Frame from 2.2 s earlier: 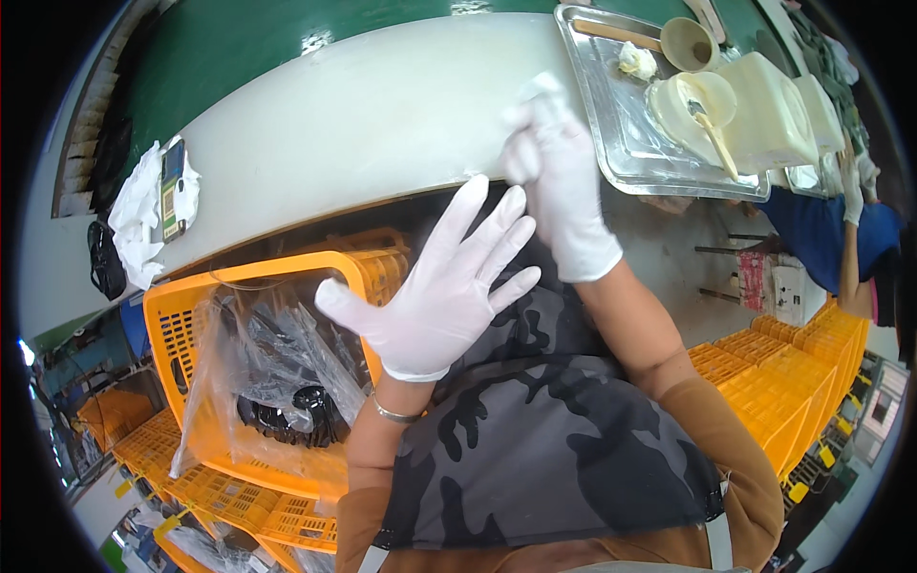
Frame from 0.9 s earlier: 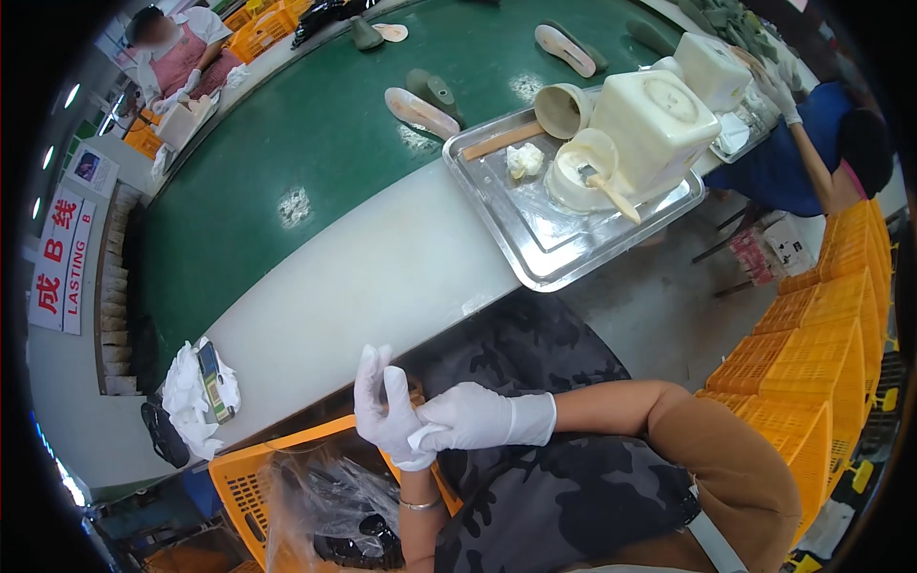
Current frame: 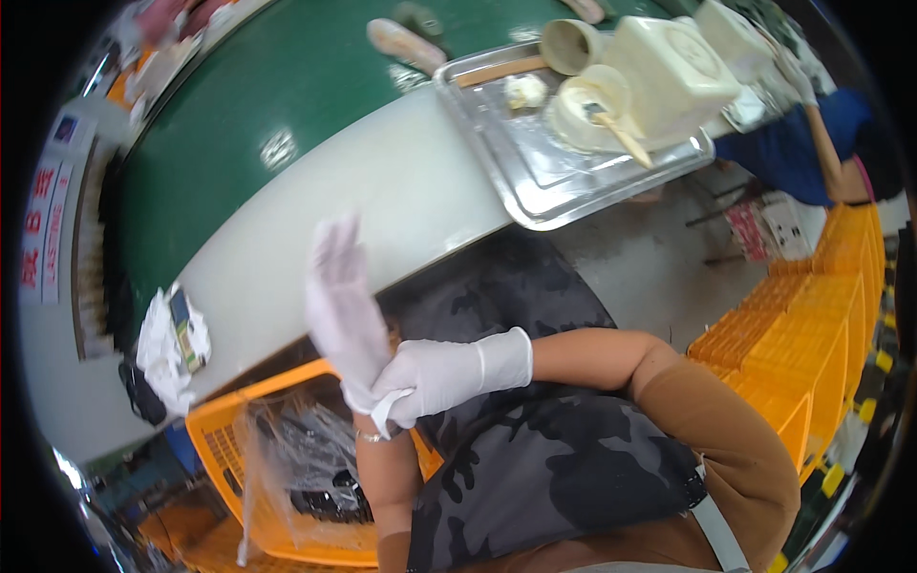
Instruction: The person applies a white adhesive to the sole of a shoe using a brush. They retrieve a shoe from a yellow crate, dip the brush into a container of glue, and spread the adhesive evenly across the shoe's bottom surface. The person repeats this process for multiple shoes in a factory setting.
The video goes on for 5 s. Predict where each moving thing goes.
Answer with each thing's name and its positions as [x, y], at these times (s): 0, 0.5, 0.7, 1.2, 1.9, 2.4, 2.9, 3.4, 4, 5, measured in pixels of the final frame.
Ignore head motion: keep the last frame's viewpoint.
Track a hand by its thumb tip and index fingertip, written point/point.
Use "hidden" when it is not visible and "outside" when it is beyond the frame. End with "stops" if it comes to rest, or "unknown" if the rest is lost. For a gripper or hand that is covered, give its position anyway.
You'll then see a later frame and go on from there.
wooden-handled glue brush: [618, 133] [618, 133] [618, 133] [618, 133] [618, 133] [618, 133] [631, 127] [642, 112] [606, 141] [596, 162]
crumpled white tissue: [387, 413] [415, 417] [409, 356] [437, 413] [673, 188] [661, 144] stops
left hand: [308, 272]/[331, 223] [282, 298]/[328, 257] [288, 303]/[338, 264] [332, 279]/[380, 236] [356, 310]/[371, 293] [369, 316]/[384, 306] [387, 313]/[401, 305] [409, 303]/[422, 294] [617, 191]/[628, 188] [605, 210]/[610, 208]
right hand: [388, 416]/[399, 417] [413, 425]/[414, 412] [407, 393]/[419, 383] [444, 416]/[461, 417] [681, 214]/[667, 190] [663, 174]/[676, 140] [648, 140]/[643, 122] [673, 118]/[667, 102] [627, 179]/[627, 163] [605, 156]/[612, 157]

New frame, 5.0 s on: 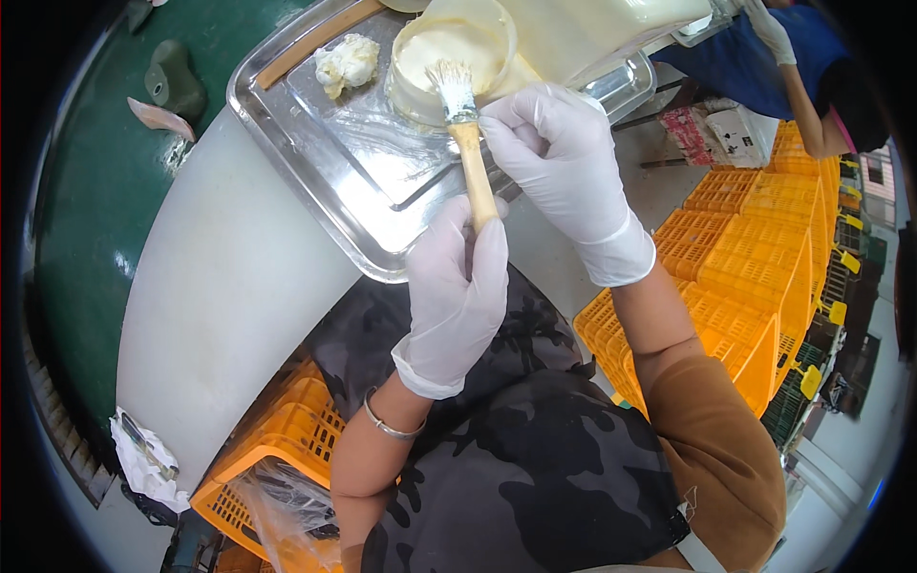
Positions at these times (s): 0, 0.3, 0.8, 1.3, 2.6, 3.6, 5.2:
wooden-handled glue brush: [470, 150] [456, 149] [447, 160] [447, 157] [441, 160] [433, 148] [486, 103]
left hand: [496, 223]/[506, 211] [454, 216]/[474, 214] [448, 221]/[471, 218] [449, 232]/[464, 226] [438, 219]/[454, 204] [424, 209]/[441, 220] [451, 287]/[408, 220]
right hand: [485, 132]/[498, 128] [500, 103]/[501, 99] [488, 145]/[487, 134] [489, 114]/[494, 111] [486, 125]/[471, 101] [489, 217]/[496, 221] [490, 107]/[469, 87]

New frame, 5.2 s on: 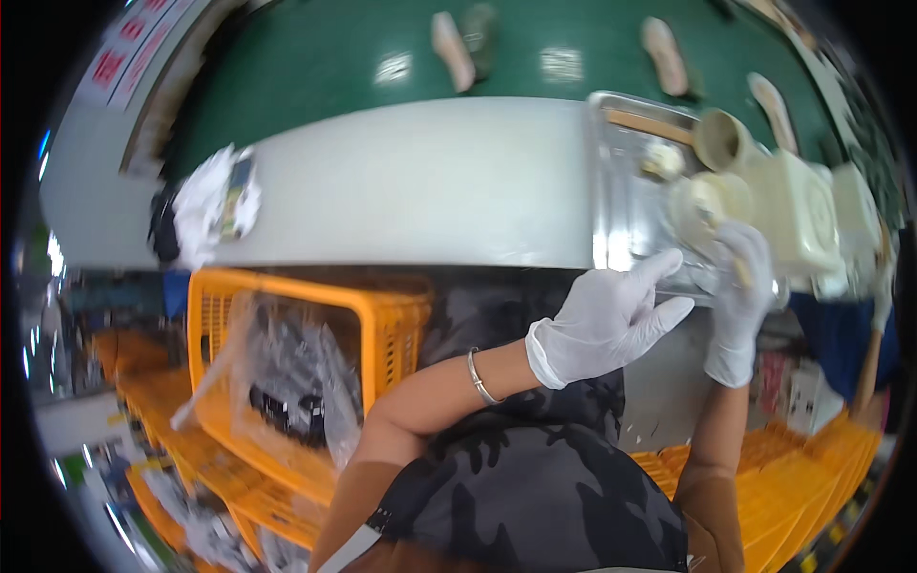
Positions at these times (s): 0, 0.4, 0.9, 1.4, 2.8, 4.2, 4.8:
wooden-handled glue brush: [728, 246] [776, 207] [786, 169] [802, 168] [800, 176] stops
clear plastic bag: [287, 375] [287, 375] [295, 389] [310, 383] [292, 379] stops
stack of glossy black shoe uppers: hidden hidden hidden hidden [223, 311] [390, 188] [390, 188]
left hand: [668, 305]/[672, 262] [361, 354]/[357, 333] [320, 327]/[313, 315] [269, 387]/[259, 375] [181, 346]/[186, 330] [281, 398]/[285, 399] [308, 377]/[293, 389]
right hand: [721, 250]/[724, 233] [798, 195]/[782, 184] [811, 142]/[791, 143] [834, 150]/[814, 147] [828, 159]/[810, 161] [830, 165]/[815, 162] [827, 169]/[812, 164]

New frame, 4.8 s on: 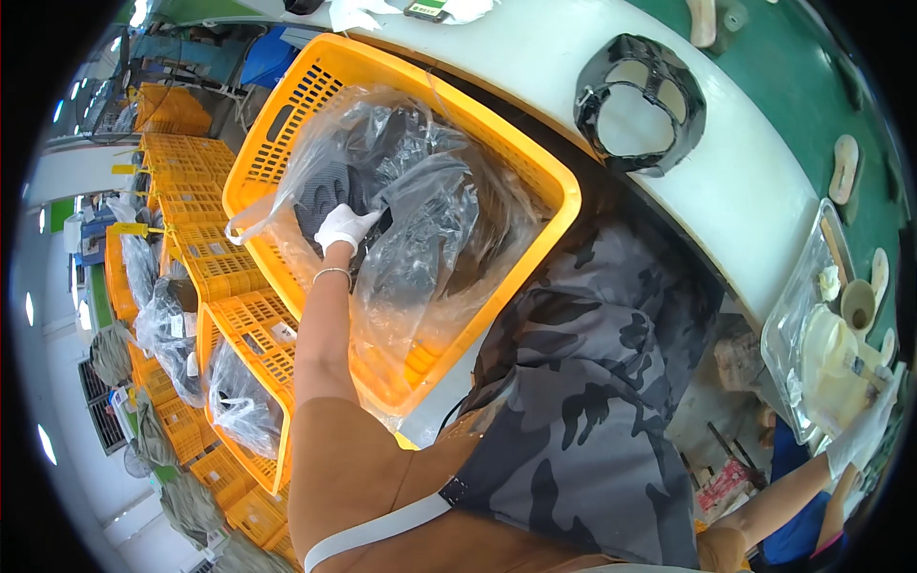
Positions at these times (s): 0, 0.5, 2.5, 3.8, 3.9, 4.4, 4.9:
wooden-handled glue brush: [874, 375] [864, 370] [857, 373] [855, 380] [856, 381] [856, 375] [848, 371]
stack of glossy black shoe uppers: [640, 103] [640, 103] [554, 74] [603, 51] stops
glossy black mesh-lined shoe upper: [337, 201] [301, 187] [560, 62] [588, 37] [601, 36] outside [603, 0]
left hand: [378, 214]/[349, 218] [314, 201]/[296, 196] [472, 81]/[487, 56] [552, 57]/[576, 19] [557, 35]/[584, 7] unknown
right hand: [887, 385]/[882, 371] [882, 384]/[879, 371] [877, 379]/[871, 370] [873, 394]/[865, 381] [873, 394]/[866, 381] [875, 386]/[868, 375] [858, 380]/[859, 371]

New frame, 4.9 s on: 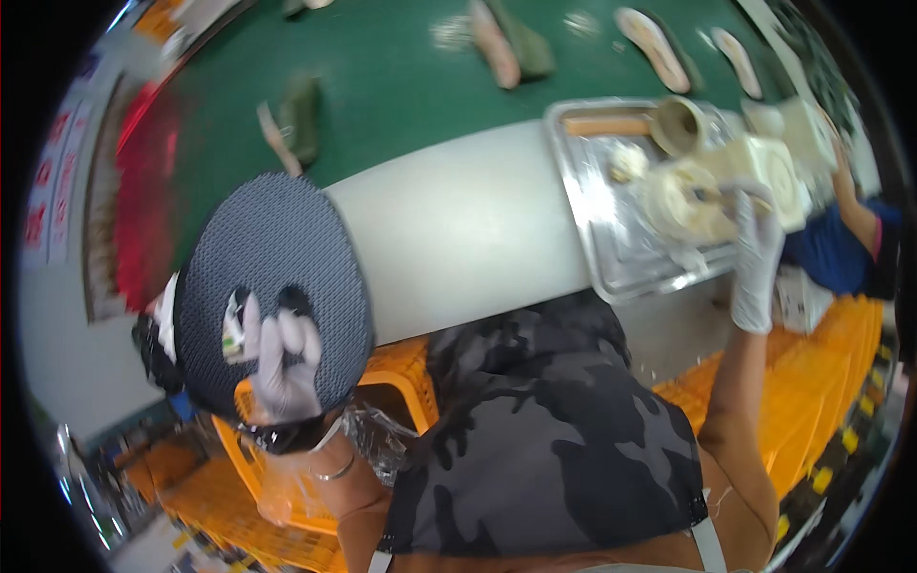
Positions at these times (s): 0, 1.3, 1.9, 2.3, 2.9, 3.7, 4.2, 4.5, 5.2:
wooden-handled glue brush: [721, 196] [759, 208] [742, 207] [746, 213] [730, 201] [743, 189] [728, 208] [732, 225] [708, 242]
glossy black mesh-lined shoe upper: [272, 301] [626, 305] [596, 288] [592, 265] [580, 266] [588, 227] [581, 204] [590, 209] [548, 214]
left hand: [264, 327]/[248, 293] [622, 282]/[634, 279] [601, 272]/[603, 260] [584, 257]/[587, 227] [560, 278]/[565, 236] [569, 254]/[552, 188] [578, 236]/[544, 175] [586, 251]/[582, 204] [567, 232]/[569, 185]
right hand: [739, 189]/[732, 181] [741, 218]/[754, 201] [728, 198]/[721, 200] [764, 211]/[753, 198] [759, 193]/[749, 183] [784, 201]/[776, 186] [769, 208]/[759, 192] [751, 217]/[745, 202] [701, 239]/[704, 227]

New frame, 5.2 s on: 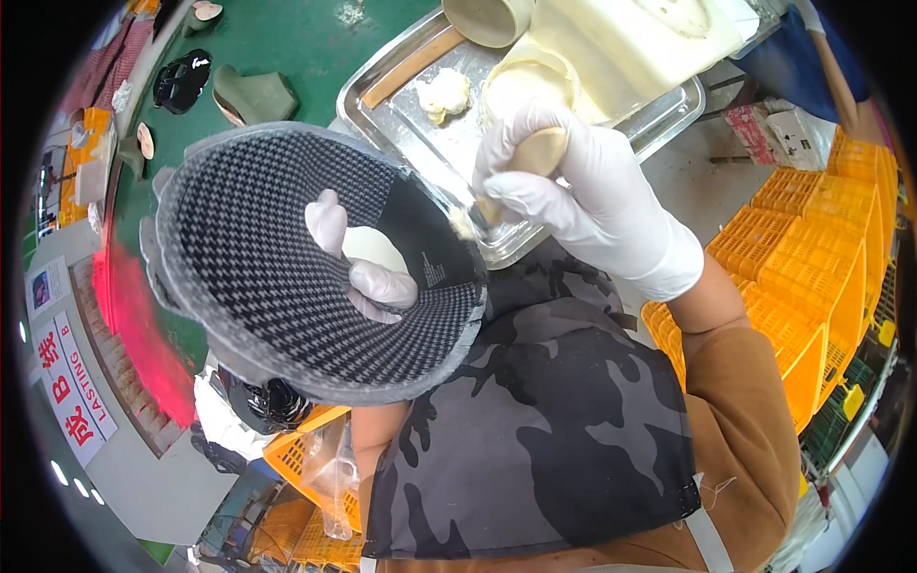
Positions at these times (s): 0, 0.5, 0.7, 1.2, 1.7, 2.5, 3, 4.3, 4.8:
wooden-handled glue brush: [504, 186] [518, 239] [512, 211] [427, 118] outside outside outside [532, 121] [505, 112]
glossy black mesh-lined shoe upper: [318, 265] [300, 356] [297, 344] [299, 275] [213, 234] [170, 257] [177, 266] stops
glossy black mesh-lined shoe upper: [265, 401] [265, 401] [265, 401] [265, 401] [265, 401] [265, 401] [265, 401] [307, 288] [418, 291]
left hand: [354, 262]/[322, 220] [344, 315]/[297, 298] [345, 318]/[297, 306] [336, 288]/[283, 272] [205, 242]/[205, 226] [167, 264]/[163, 258] [169, 333]/[162, 322] [283, 322]/[293, 282] [396, 297]/[425, 255]
right hand: [478, 198]/[495, 162] [521, 206]/[514, 178] [525, 197]/[531, 152] [455, 89]/[442, 76] outside outside outside [549, 122]/[535, 109] [510, 108]/[491, 86]

